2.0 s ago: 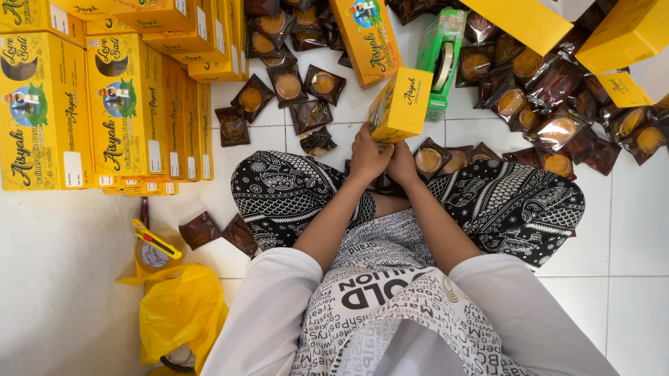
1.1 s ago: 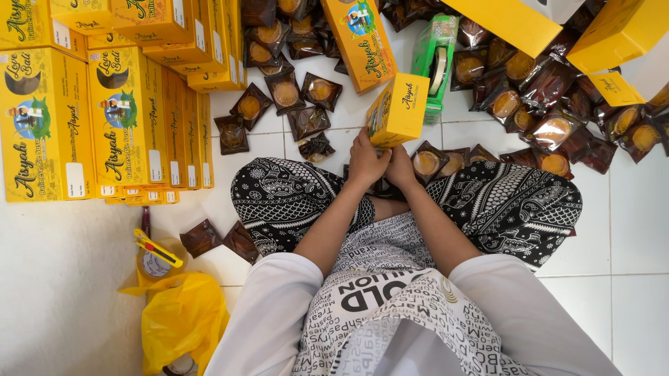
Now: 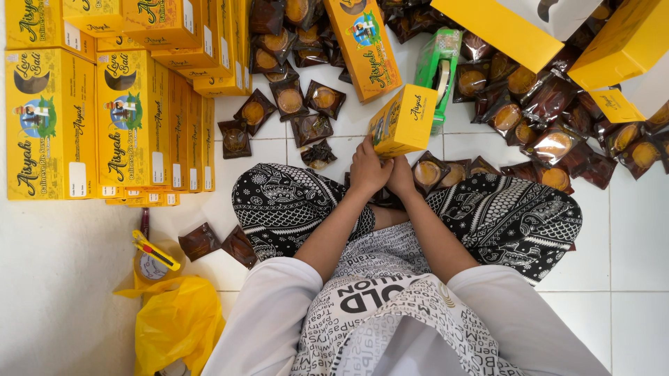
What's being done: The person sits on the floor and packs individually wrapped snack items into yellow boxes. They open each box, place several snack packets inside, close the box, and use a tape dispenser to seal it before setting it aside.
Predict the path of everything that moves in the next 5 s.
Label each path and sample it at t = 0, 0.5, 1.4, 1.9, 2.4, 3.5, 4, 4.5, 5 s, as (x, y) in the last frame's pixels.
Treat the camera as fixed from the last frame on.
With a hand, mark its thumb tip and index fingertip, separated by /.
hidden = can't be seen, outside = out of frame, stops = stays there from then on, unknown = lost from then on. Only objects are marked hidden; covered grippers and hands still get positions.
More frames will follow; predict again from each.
yellow Aisyah snack box: (403, 120) (412, 128) (106, 143) (101, 110) (100, 103) stops
orange-yellow Aisyah snack box: (364, 44) (364, 44) (364, 44) (364, 44) (364, 44) (377, 113) (376, 125) (377, 123) (381, 131)
left hand: (392, 166)/(370, 140) (398, 155)/(376, 127) (158, 130)/(112, 125) (157, 117)/(117, 86) (371, 165)/(377, 145) (362, 86)/(377, 88) (389, 146)/(375, 101) (390, 135)/(379, 105) (376, 165)/(377, 115)
right hand: (389, 151)/(384, 158) (370, 177)/(379, 165) (373, 174)/(374, 168) (375, 174)/(375, 170) (374, 175)/(376, 169) (409, 148)/(390, 145) (427, 103)/(439, 101) (413, 111)/(408, 113) (446, 103)/(448, 101)

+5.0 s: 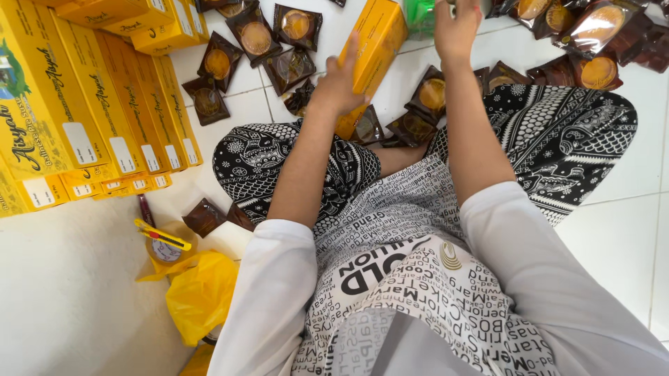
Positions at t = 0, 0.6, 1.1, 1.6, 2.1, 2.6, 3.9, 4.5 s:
orange-yellow Aisyah snack box: (366, 61) (354, 64) (353, 44) (376, 40) (403, 44) (380, 49) (345, 25) (138, 108)
left hand: (366, 105)/(356, 41) (366, 88)/(336, 55) (354, 69)/(328, 37) (380, 74)/(369, 65) (346, 92)/(288, 23) (386, 72)/(381, 47) (331, 104)/(290, 41) (184, 164)/(128, 145)
right hand: (443, 3)/outside (367, 61)/(379, 40) unknown

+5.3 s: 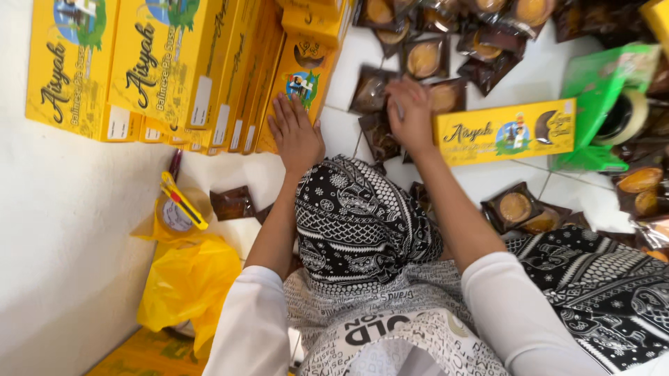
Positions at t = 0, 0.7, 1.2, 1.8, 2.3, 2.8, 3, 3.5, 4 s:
yellow Aisyah snack box: (505, 132) (537, 145) (526, 131) (576, 152) (538, 134) (519, 144) (517, 138) (497, 106) (504, 152)
green tape dispenser: (604, 109) (604, 109) (604, 109) (604, 109) (604, 109) (594, 107) (596, 109) (615, 103) (621, 104)
left hand: (319, 123)/(294, 98) (527, 181)/(542, 135) (494, 184)/(510, 124) (607, 176)/(553, 140) (543, 157)/(528, 109) (524, 168)/(522, 115) (521, 165)/(518, 113) (500, 126)/(491, 78) (505, 173)/(510, 129)
right hand: (394, 104)/(388, 92) (524, 205)/(527, 179) (520, 181)/(522, 166) (578, 166)/(575, 147) (607, 175)/(658, 161) (559, 171)/(584, 158) (554, 167)/(577, 156) (571, 166)/(593, 153) (573, 156)/(587, 143)

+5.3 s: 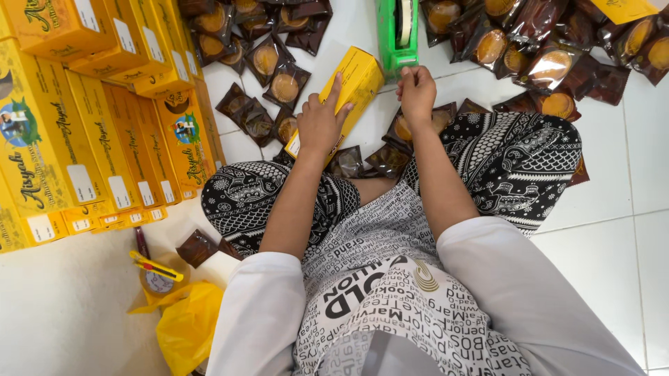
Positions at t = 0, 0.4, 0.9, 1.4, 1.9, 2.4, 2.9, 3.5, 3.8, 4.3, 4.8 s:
yellow Aisyah snack box: (340, 101) (334, 97) (333, 93) (337, 88) (340, 80) (326, 89) (332, 81) (331, 88) (318, 86) (315, 100) (331, 99)
left hand: (351, 110)/(339, 81) (350, 107)/(343, 80) (347, 104)/(344, 77) (334, 140)/(308, 96) (345, 125)/(319, 97) (324, 124)/(301, 91) (342, 114)/(335, 92) (344, 111)/(332, 101) (290, 113)/(270, 92) (321, 124)/(310, 95) (346, 121)/(331, 106)
right hand: (408, 74)/(405, 84) (384, 80)/(382, 90) (360, 93)/(375, 96) (395, 56)/(399, 55) (344, 89)/(346, 84) (405, 50)/(412, 53) (405, 82)/(403, 84) (356, 78)/(373, 57) (370, 107)/(360, 103) (394, 69)/(416, 48) (394, 67)/(394, 71)

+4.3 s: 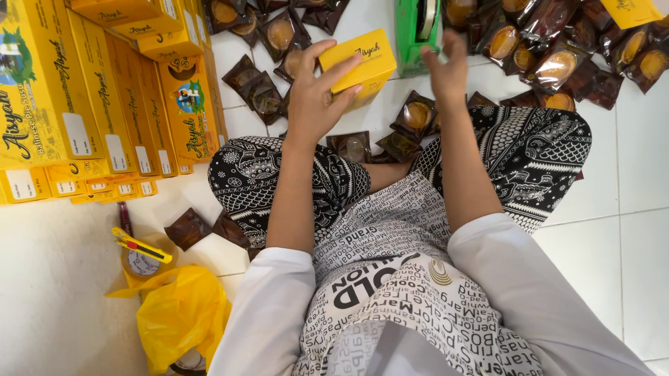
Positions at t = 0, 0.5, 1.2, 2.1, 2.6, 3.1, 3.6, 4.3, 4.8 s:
yellow Aisyah snack box: (359, 65) (375, 65) (377, 63) (386, 68) (390, 68) (385, 57) (390, 52) (377, 62) (377, 63)
left hand: (359, 93)/(356, 58) (385, 92)/(375, 71) (384, 86)/(378, 63) (400, 107)/(355, 68) (403, 105)/(364, 74) (391, 113)/(361, 72) (390, 108)/(361, 68) (370, 131)/(350, 111) (368, 132)/(348, 114)
right hand: (427, 49)/(449, 32) (422, 51)/(422, 55) (396, 68)/(419, 35) (386, 102)/(391, 71) (393, 99)/(408, 73) (405, 89)/(416, 61) (389, 101)/(401, 68) (390, 114)/(393, 81) (388, 116)/(390, 87)

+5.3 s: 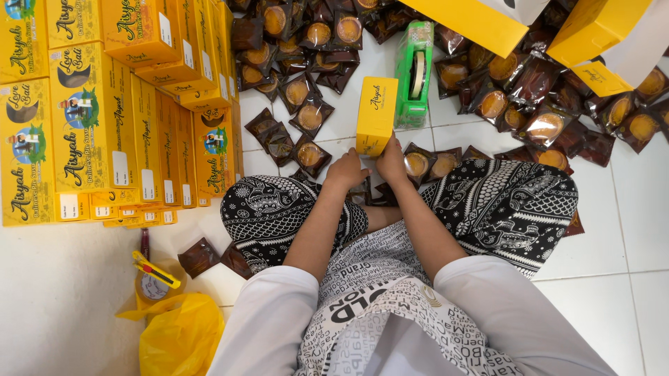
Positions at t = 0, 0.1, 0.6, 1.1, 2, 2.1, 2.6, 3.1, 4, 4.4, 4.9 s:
right hand: (387, 161)/(389, 134) (387, 161)/(390, 132) (388, 160)/(391, 132) (388, 159)/(390, 134) (388, 160)/(385, 146) stops

